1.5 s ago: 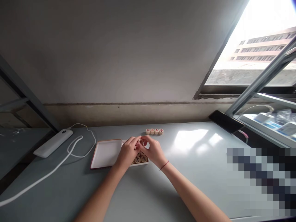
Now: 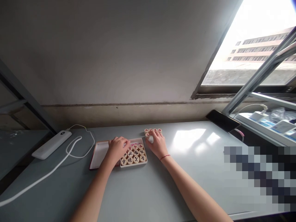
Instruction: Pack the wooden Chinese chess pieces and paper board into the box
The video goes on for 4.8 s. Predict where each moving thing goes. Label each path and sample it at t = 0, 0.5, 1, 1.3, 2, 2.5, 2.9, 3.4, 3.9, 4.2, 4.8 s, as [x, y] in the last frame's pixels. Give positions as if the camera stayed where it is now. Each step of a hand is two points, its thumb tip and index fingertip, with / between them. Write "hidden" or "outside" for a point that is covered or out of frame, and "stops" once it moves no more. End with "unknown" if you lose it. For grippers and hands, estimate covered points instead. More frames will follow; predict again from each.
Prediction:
round wooden chess piece: hidden [139, 144] [143, 135] [153, 137] [152, 138] [152, 138] [152, 138] [152, 138] [152, 138] [152, 138] hidden
round wooden chess piece: hidden [130, 147] [134, 137] [129, 134] [156, 133] [152, 136] stops
round wooden chess piece: hidden hidden hidden hidden hidden hidden hidden hidden hidden [141, 144] [158, 132]
round wooden chess piece: hidden hidden hidden hidden hidden hidden hidden hidden hidden [135, 144] [130, 136]
left hand: [128, 142]/[129, 146] [132, 147]/[130, 150] [135, 138]/[134, 138] [131, 137]/[131, 132] [137, 142]/[137, 136] [132, 141]/[135, 141] [133, 142]/[135, 142] [135, 146]/[135, 149] [136, 147]/[135, 150] [136, 144]/[136, 144] [133, 138]/[133, 135]
right hand: [148, 138]/[148, 136] [139, 142]/[139, 145] [146, 135]/[143, 138] [155, 135]/[158, 142] [153, 132]/[153, 139] [153, 137]/[156, 141] [153, 138]/[155, 141] [145, 145]/[139, 146] [145, 144]/[140, 146] [145, 144]/[140, 142] [158, 132]/[157, 135]

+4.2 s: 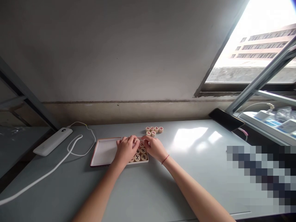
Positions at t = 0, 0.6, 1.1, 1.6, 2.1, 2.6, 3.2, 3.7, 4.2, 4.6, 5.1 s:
round wooden chess piece: [142, 142] [160, 130] [159, 133] [158, 136] [158, 136] [158, 136] [158, 136] [158, 136] [158, 136] hidden hidden
round wooden chess piece: [136, 142] [132, 134] [137, 138] [158, 135] stops
round wooden chess piece: hidden [142, 144] [142, 144] [142, 144] [142, 144] [142, 144] [143, 144] [145, 144] [164, 135] stops
round wooden chess piece: hidden hidden hidden hidden hidden hidden hidden hidden [140, 138] [141, 138] [164, 130]
left hand: [137, 142]/[137, 142] [134, 136]/[134, 133] [140, 141]/[140, 135] [140, 142]/[142, 137] [137, 142]/[140, 139] [137, 142]/[140, 140] [141, 145]/[140, 147] [143, 144]/[142, 145] [139, 140]/[141, 138] [140, 142]/[142, 137] [142, 142]/[143, 137]
right hand: [146, 142]/[141, 140] [160, 130]/[158, 133] [153, 133]/[153, 137] [161, 132]/[163, 139] [159, 138]/[162, 139] [158, 137]/[160, 138] [153, 147]/[141, 143] [146, 146]/[143, 147] [166, 134]/[168, 140] [162, 132]/[164, 137] [162, 130]/[163, 136]

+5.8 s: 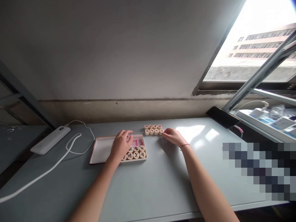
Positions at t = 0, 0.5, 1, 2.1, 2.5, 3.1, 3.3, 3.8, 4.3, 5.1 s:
round wooden chess piece: hidden hidden hidden hidden [142, 148] [138, 142] [150, 139] [149, 139] [149, 139] hidden
round wooden chess piece: hidden hidden hidden hidden [125, 151] [133, 144] [129, 141] [137, 145] [151, 136] [149, 135]
left hand: [130, 136]/[132, 134] [122, 140]/[124, 137] [121, 140]/[124, 137] [125, 147]/[127, 150] [127, 150]/[127, 152] [134, 146]/[134, 143] [131, 143]/[130, 139] [138, 151]/[139, 144] [131, 147]/[134, 145] [128, 145]/[131, 145]
right hand: [164, 134]/[165, 136] [163, 135]/[164, 134] [161, 131]/[160, 130] [145, 142]/[142, 145] [145, 143]/[142, 145] [142, 142]/[140, 143] [150, 138]/[152, 142] [138, 144]/[141, 151] [151, 135]/[158, 143] [149, 141]/[151, 137]

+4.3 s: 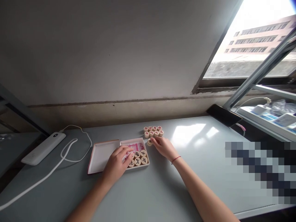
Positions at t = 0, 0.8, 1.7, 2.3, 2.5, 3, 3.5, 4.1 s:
round wooden chess piece: hidden hidden hidden [142, 151] [140, 149] [154, 141] stops
round wooden chess piece: hidden hidden hidden [132, 154] [133, 151] [130, 148] [134, 151] [155, 141]
right hand: [151, 139]/[159, 146] [150, 144]/[152, 140] [149, 143]/[150, 142] [144, 146]/[141, 148] [141, 152]/[138, 151] [156, 141]/[158, 146] [149, 144]/[152, 149] [156, 138]/[162, 145]

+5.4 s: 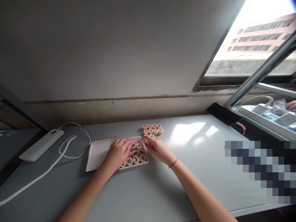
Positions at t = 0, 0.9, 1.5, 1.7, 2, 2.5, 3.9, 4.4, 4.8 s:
round wooden chess piece: hidden hidden hidden [140, 148] [139, 147] [158, 139] [157, 140] hidden hidden
round wooden chess piece: hidden hidden hidden [133, 149] [136, 146] [131, 139] [157, 136] stops
left hand: [129, 145]/[133, 143] [134, 149]/[136, 149] [135, 152]/[135, 151] [134, 151]/[136, 148] [135, 145]/[138, 144] [132, 143]/[131, 137] [118, 146]/[122, 139] [118, 145]/[122, 140] [130, 145]/[133, 141]
right hand: [146, 143]/[142, 142] [142, 145]/[140, 144] [143, 145]/[140, 145] [144, 146]/[140, 147] [139, 150]/[137, 150] [159, 138]/[162, 143] [158, 142]/[162, 144] [159, 140]/[161, 143] [150, 146]/[143, 144]

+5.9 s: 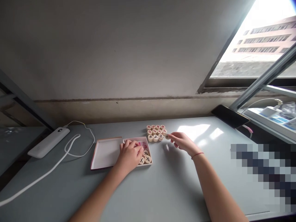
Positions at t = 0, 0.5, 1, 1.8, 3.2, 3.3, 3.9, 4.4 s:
round wooden chess piece: hidden hidden [149, 151] [158, 135] [166, 135] stops
round wooden chess piece: [148, 159] [148, 159] [148, 159] [148, 159] [148, 159] [148, 159] [147, 148] [155, 142]
left hand: [141, 148]/[142, 155] [144, 151]/[145, 155] [144, 153]/[145, 156] [138, 142]/[138, 142] [124, 142]/[126, 139] [127, 145]/[128, 147] [132, 154]/[131, 157] [135, 153]/[136, 152]
right hand: [167, 134]/[170, 141] [166, 133]/[173, 141] [152, 149]/[158, 153] [157, 136]/[158, 141] [147, 149]/[146, 152] [147, 149]/[148, 155] [147, 149]/[145, 149] [156, 144]/[158, 150]

